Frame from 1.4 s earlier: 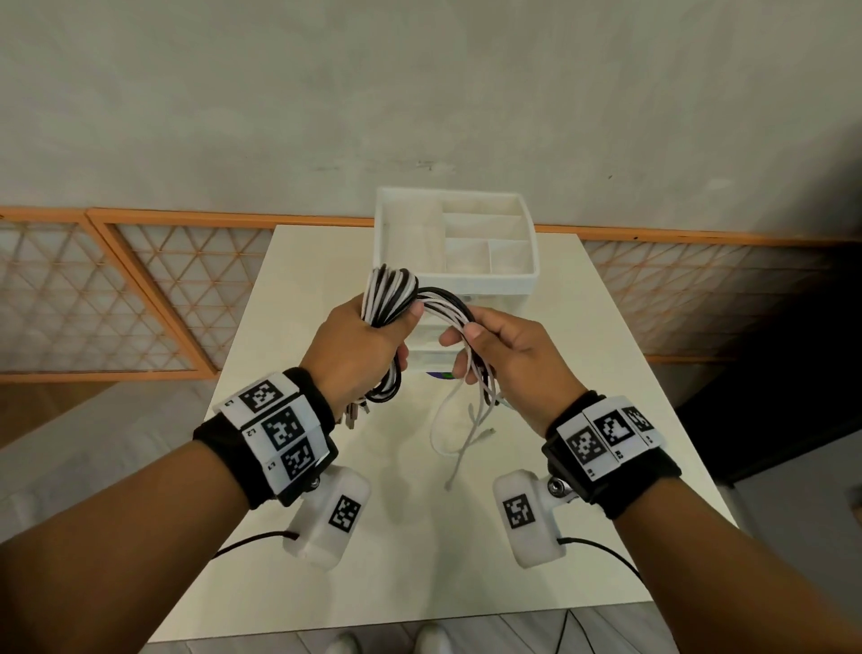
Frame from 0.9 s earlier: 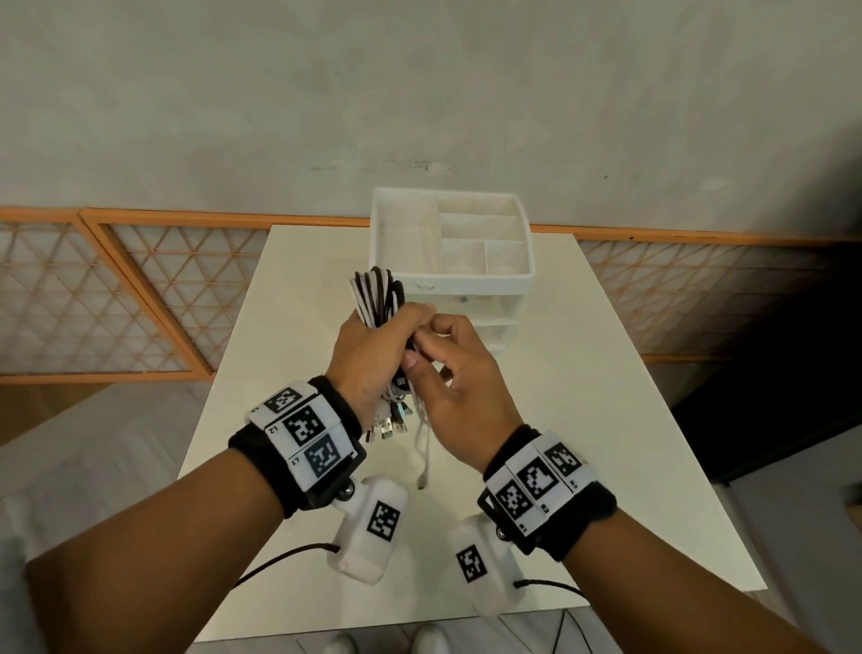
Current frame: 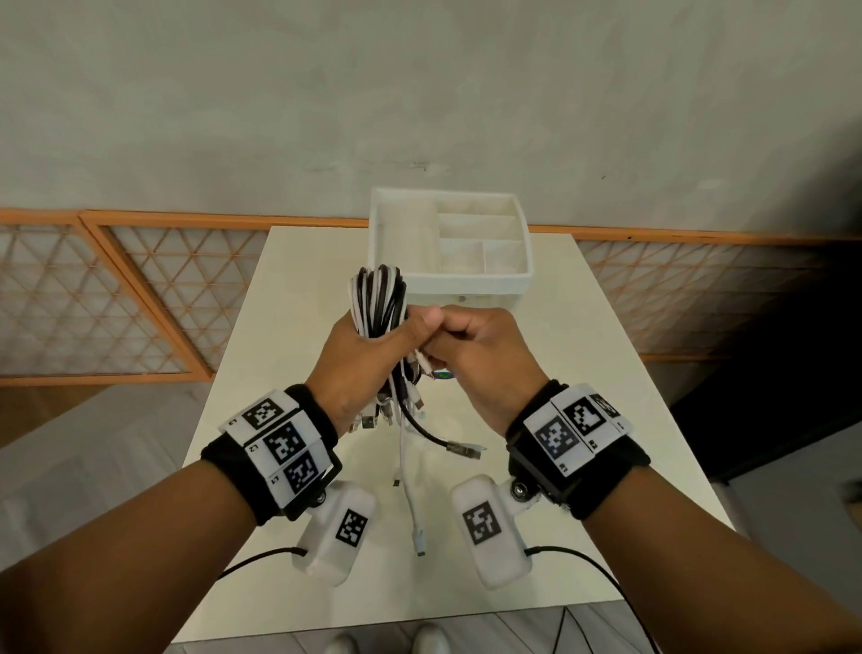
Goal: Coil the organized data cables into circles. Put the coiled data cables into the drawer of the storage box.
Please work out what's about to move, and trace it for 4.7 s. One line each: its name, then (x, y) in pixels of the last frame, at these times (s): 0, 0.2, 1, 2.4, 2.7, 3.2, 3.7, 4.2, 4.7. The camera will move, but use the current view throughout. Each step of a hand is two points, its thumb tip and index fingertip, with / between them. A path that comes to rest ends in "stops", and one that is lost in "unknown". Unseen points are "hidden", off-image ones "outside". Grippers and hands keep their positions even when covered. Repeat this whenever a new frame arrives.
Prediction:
bundle of black and white data cables: (384, 340) (386, 339) (367, 316) (420, 352) (413, 347) (414, 354) (412, 351) (421, 350) (430, 348)
left hand: (434, 308)/(435, 327) (446, 321)/(457, 315) (406, 309)/(403, 295) (455, 359)/(441, 347) (440, 359)/(434, 339) (444, 378)/(446, 369) (450, 371)/(442, 363) (455, 367)/(446, 360) (459, 363)/(468, 348)
right hand: (417, 332)/(403, 324) (424, 346)/(409, 312) (403, 401)/(399, 406) (459, 339)/(441, 357) (459, 358)/(449, 383) (453, 343)/(446, 349) (443, 348)/(428, 350) (443, 348)/(451, 337) (489, 340)/(479, 311)

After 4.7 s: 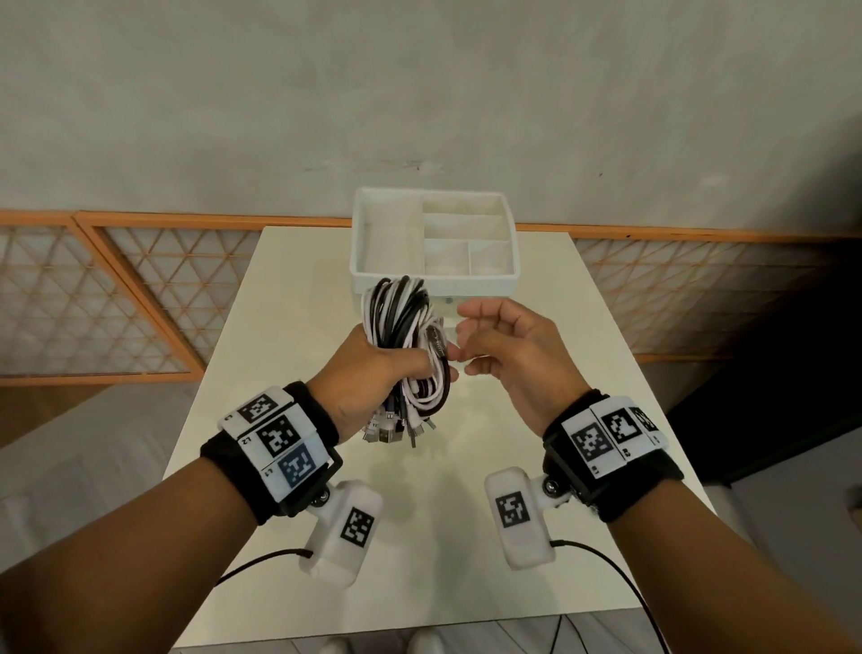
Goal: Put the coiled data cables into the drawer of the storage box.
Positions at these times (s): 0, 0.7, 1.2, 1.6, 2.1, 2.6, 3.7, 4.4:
bundle of black and white data cables: (404, 353) (441, 351) (411, 318) (386, 328) (437, 355) (510, 345) (417, 346) (440, 364)
clear plastic storage box drawer: hidden hidden hidden hidden hidden (449, 351) (418, 373) (428, 376)
left hand: (433, 369)/(444, 354) (471, 365)/(485, 346) (445, 334)/(448, 326) (409, 349)/(422, 339) (441, 360)/(442, 353) (450, 336)/(449, 335) (406, 374)/(404, 370) (420, 372)/(425, 374)
right hand: (465, 345)/(457, 315) (460, 380)/(445, 305) (396, 363)/(408, 292) (371, 371)/(396, 281) (415, 382)/(437, 330) (496, 373)/(507, 317) (427, 380)/(403, 319) (426, 361)/(422, 333)

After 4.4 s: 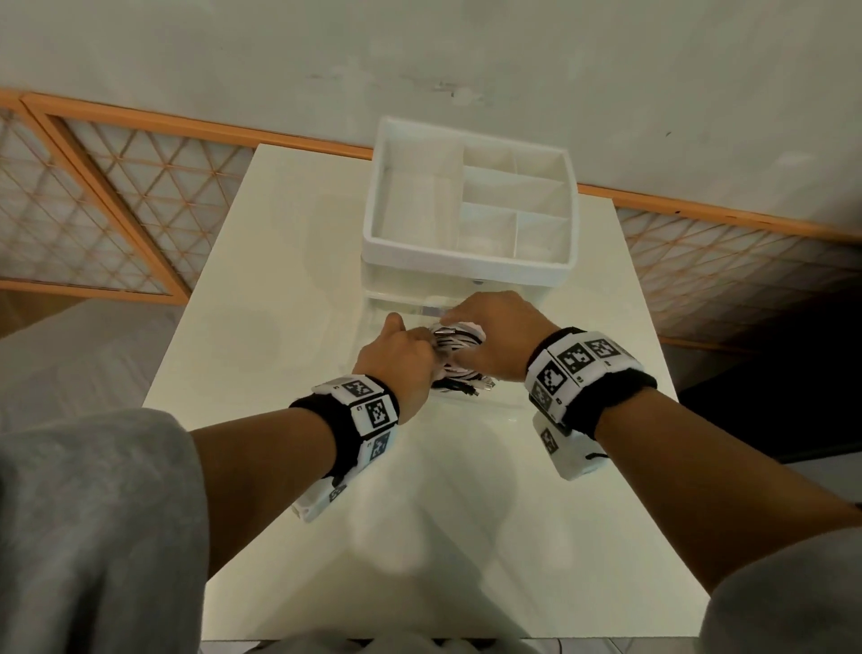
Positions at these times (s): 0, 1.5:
bundle of black and white data cables: (458, 357) (464, 332)
clear plastic storage box drawer: (442, 367) (445, 337)
left hand: (433, 363)/(437, 363) (436, 355)/(451, 323)
right hand: (444, 356)/(441, 317) (461, 378)/(460, 345)

